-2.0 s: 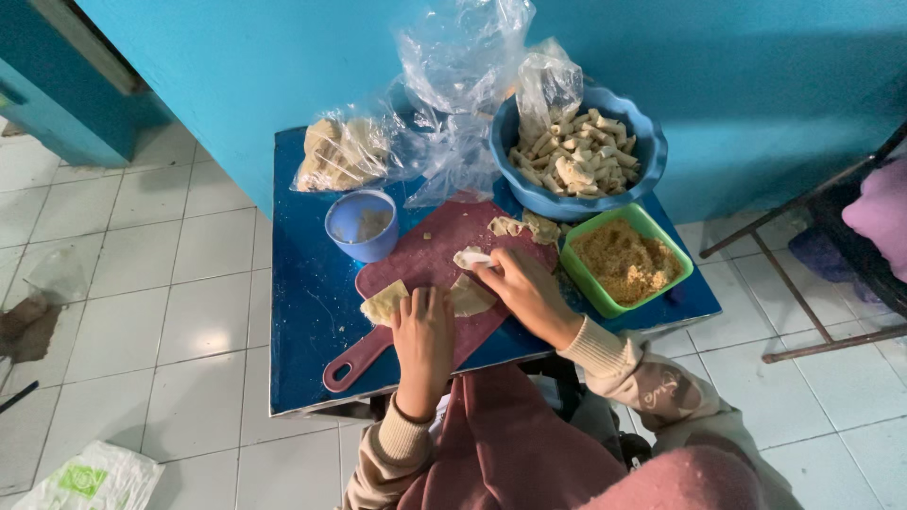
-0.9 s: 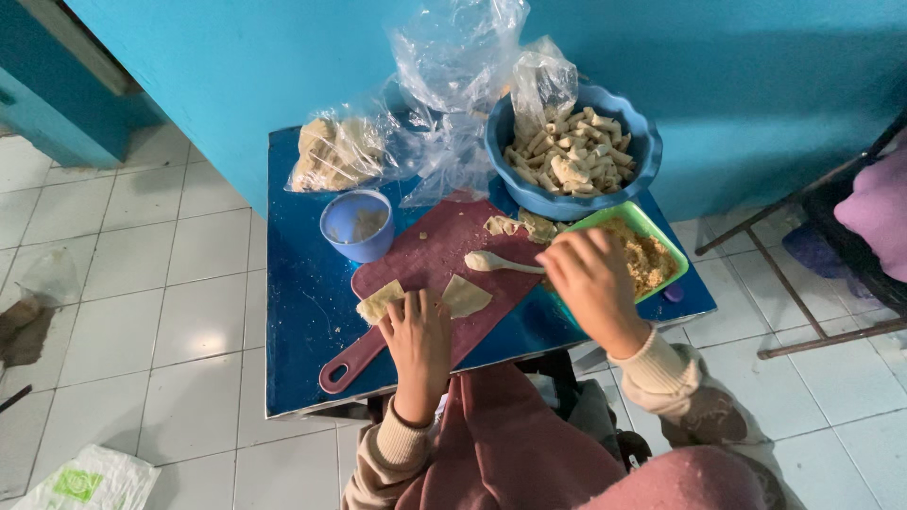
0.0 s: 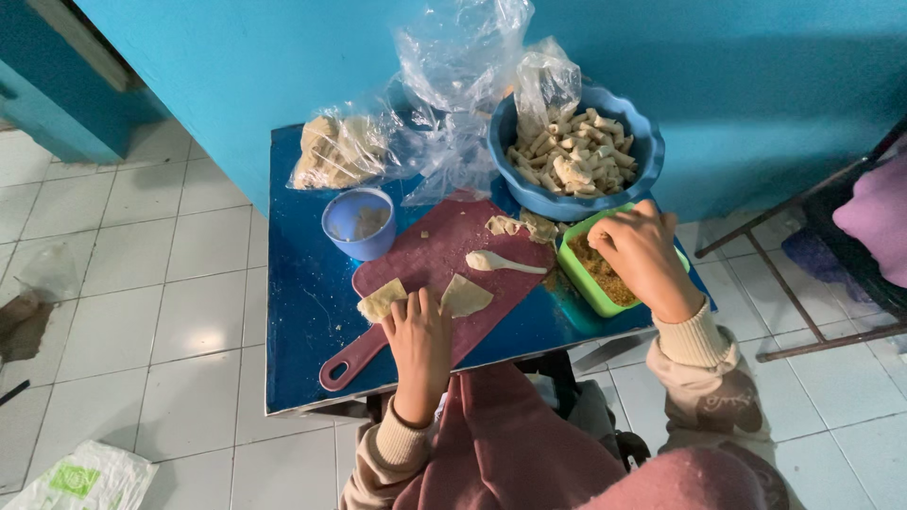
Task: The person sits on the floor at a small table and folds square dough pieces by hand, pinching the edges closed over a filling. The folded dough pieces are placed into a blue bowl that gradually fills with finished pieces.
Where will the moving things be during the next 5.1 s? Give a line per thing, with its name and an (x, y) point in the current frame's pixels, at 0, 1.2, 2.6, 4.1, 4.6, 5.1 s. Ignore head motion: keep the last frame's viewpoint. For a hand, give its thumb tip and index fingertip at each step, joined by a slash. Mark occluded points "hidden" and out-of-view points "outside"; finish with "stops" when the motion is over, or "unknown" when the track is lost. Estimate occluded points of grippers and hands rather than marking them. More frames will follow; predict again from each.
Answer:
left hand: (446, 306)/(429, 297) (452, 309)/(430, 286) (455, 317)/(454, 304) (459, 309)/(453, 297) (454, 312)/(453, 284) (420, 289)/(408, 264)
right hand: (594, 242)/(597, 245) (465, 299)/(468, 288) (471, 320)/(465, 305) (480, 311)/(471, 292) (479, 317)/(466, 288) (469, 291)/(459, 274)

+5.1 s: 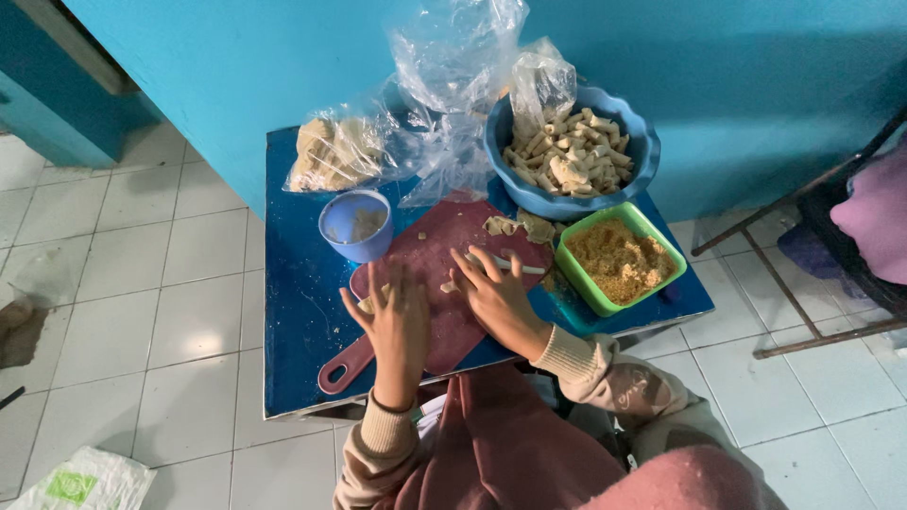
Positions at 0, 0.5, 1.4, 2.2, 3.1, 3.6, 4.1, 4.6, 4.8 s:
thin dough wrapper: (449, 286) (468, 295) (586, 244) (584, 244) (584, 240) hidden hidden hidden hidden
thin dough wrapper: hidden hidden (374, 291) (450, 289) (454, 293) (456, 291) (459, 301) stops
small clear plastic bag: (541, 85) (541, 85) (541, 85) (541, 85) (541, 85) (541, 85) (547, 29) (550, 48) (547, 48)
left hand: (418, 290)/(406, 266) (393, 300)/(387, 276) (357, 287)/(354, 283) (452, 290)/(445, 295) (458, 294)/(452, 298) (461, 293)/(456, 295) (464, 301)/(459, 301) (466, 306)/(463, 303) (441, 307)/(435, 290)
right hand: (467, 292)/(457, 275) (475, 298)/(481, 288) (419, 357)/(410, 317) (597, 236)/(592, 228) (586, 243)/(605, 241) (568, 126)/(549, 112) (534, 47)/(532, 46) (503, 82)/(528, 85) (521, 114)/(536, 106)

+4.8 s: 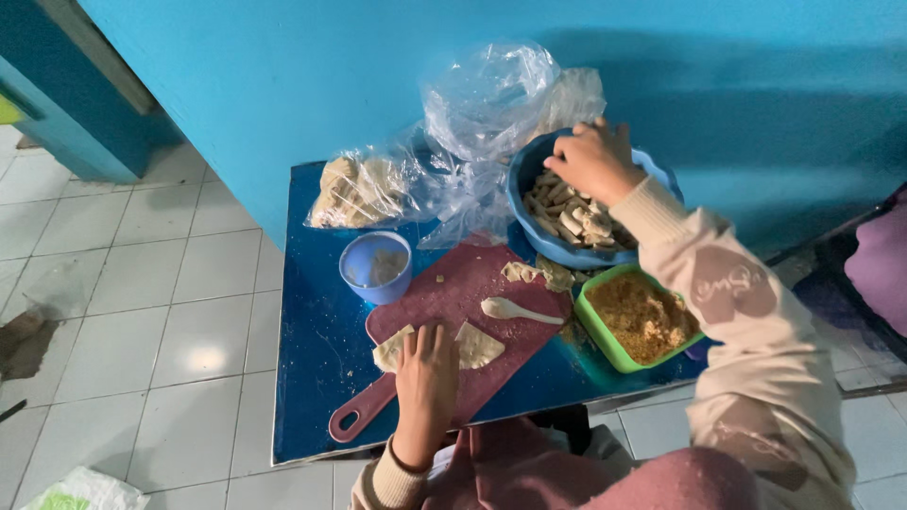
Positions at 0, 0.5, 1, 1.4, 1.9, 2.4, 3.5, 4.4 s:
white plastic spoon: (513, 310) (508, 305) (489, 308) (486, 307) (487, 302) (497, 301) stops
right hand: (541, 159)/(556, 151) (527, 318)/(520, 294) (510, 320)/(488, 315) (496, 325)/(485, 313) (502, 323)/(492, 312) (516, 330)/(507, 314) (617, 291)/(619, 300) (475, 356)/(464, 344)

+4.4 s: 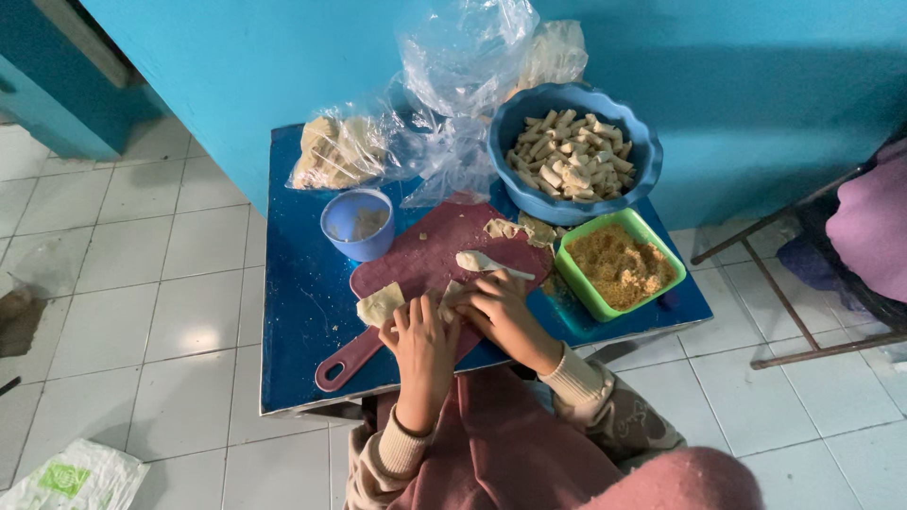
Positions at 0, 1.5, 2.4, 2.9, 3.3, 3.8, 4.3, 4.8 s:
left hand: (455, 316)/(434, 297) (454, 312)/(446, 305) (449, 308)/(443, 303) (452, 302)/(440, 294) (455, 313)/(450, 303) (451, 323)/(449, 295) (419, 304)/(410, 274) (402, 315)/(393, 286)
right hand: (461, 316)/(450, 304) (471, 310)/(471, 298) (471, 309)/(458, 295) (477, 299)/(468, 290) (477, 315)/(459, 297) (474, 317)/(465, 297) (449, 289)/(442, 272) (468, 315)/(474, 309)

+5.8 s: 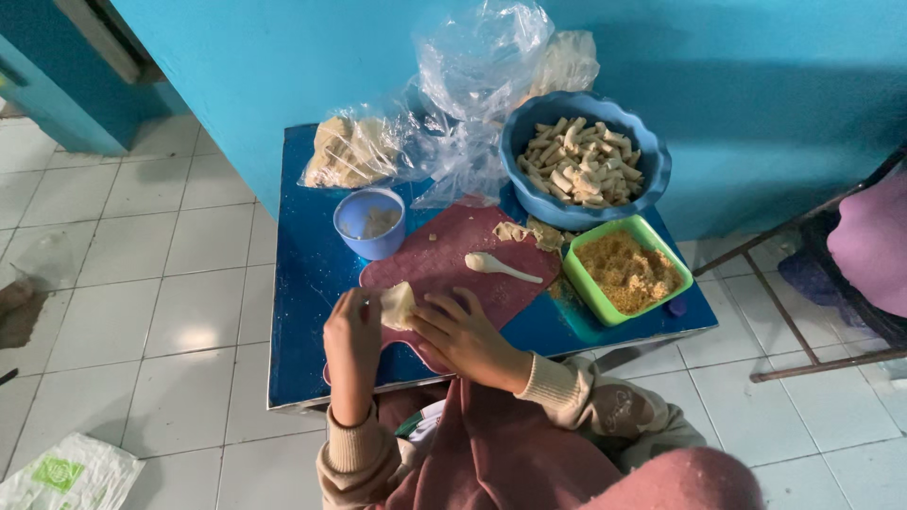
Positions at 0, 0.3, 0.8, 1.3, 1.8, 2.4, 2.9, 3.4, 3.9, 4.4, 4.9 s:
white plastic spoon: (497, 266) (497, 266) (490, 263) (475, 267) (474, 268) (485, 250) (495, 264) stops
thin dough wrapper: (391, 299) (337, 275) (454, 286) (468, 299) stops
left hand: (372, 294)/(371, 293) (314, 268)/(315, 264) (458, 286)/(454, 289) (445, 300)/(441, 294) (447, 300)/(439, 295) (447, 304)/(439, 295) (442, 311)/(428, 302) (450, 313)/(439, 297) (442, 310)/(439, 302) (431, 305)/(423, 292) (410, 305)/(407, 283)
right hand: (422, 347)/(410, 320) (421, 348)/(410, 322) (507, 275)/(493, 251) (506, 273)/(481, 268) (490, 286)/(476, 275) (508, 268)/(502, 262) (527, 279)/(534, 275) (602, 272)/(608, 271) (594, 257)/(600, 263) (597, 251)/(601, 255) (532, 251)/(526, 242)

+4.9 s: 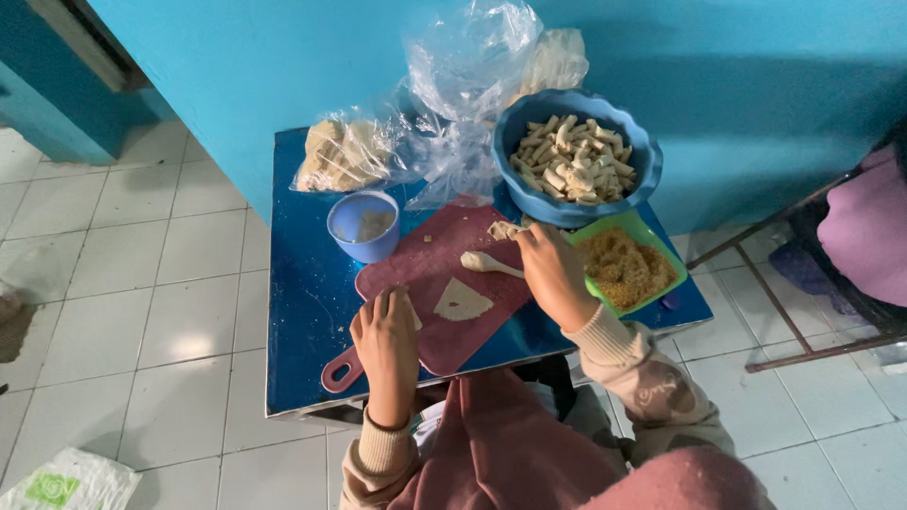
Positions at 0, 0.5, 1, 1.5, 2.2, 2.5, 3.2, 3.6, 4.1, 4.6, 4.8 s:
small crumpled dough scrap: (502, 229) (497, 236) (495, 236) (489, 226) (481, 214) stops
flat torn dough scrap: hidden hidden hidden hidden hidden hidden (472, 277) (462, 291) (457, 290) (438, 297) (450, 300)
left hand: (406, 307)/(403, 285) (403, 307)/(396, 285) (419, 302)/(412, 282) (424, 304)/(420, 283) (430, 306)/(426, 287) (434, 305)/(427, 287) (480, 290)/(458, 263) (459, 300)/(456, 287) (459, 303)/(459, 290) (448, 307)/(447, 296) (445, 313)/(448, 299)
right hand: (527, 250)/(520, 240) (514, 226)/(516, 228) (506, 231)/(510, 224) (497, 231)/(499, 227) (528, 226)/(531, 224) (525, 218)/(527, 219) (488, 277)/(484, 277) (470, 299)/(470, 290) (481, 301)/(478, 286) (535, 231)/(539, 232) (535, 227)/(539, 227)

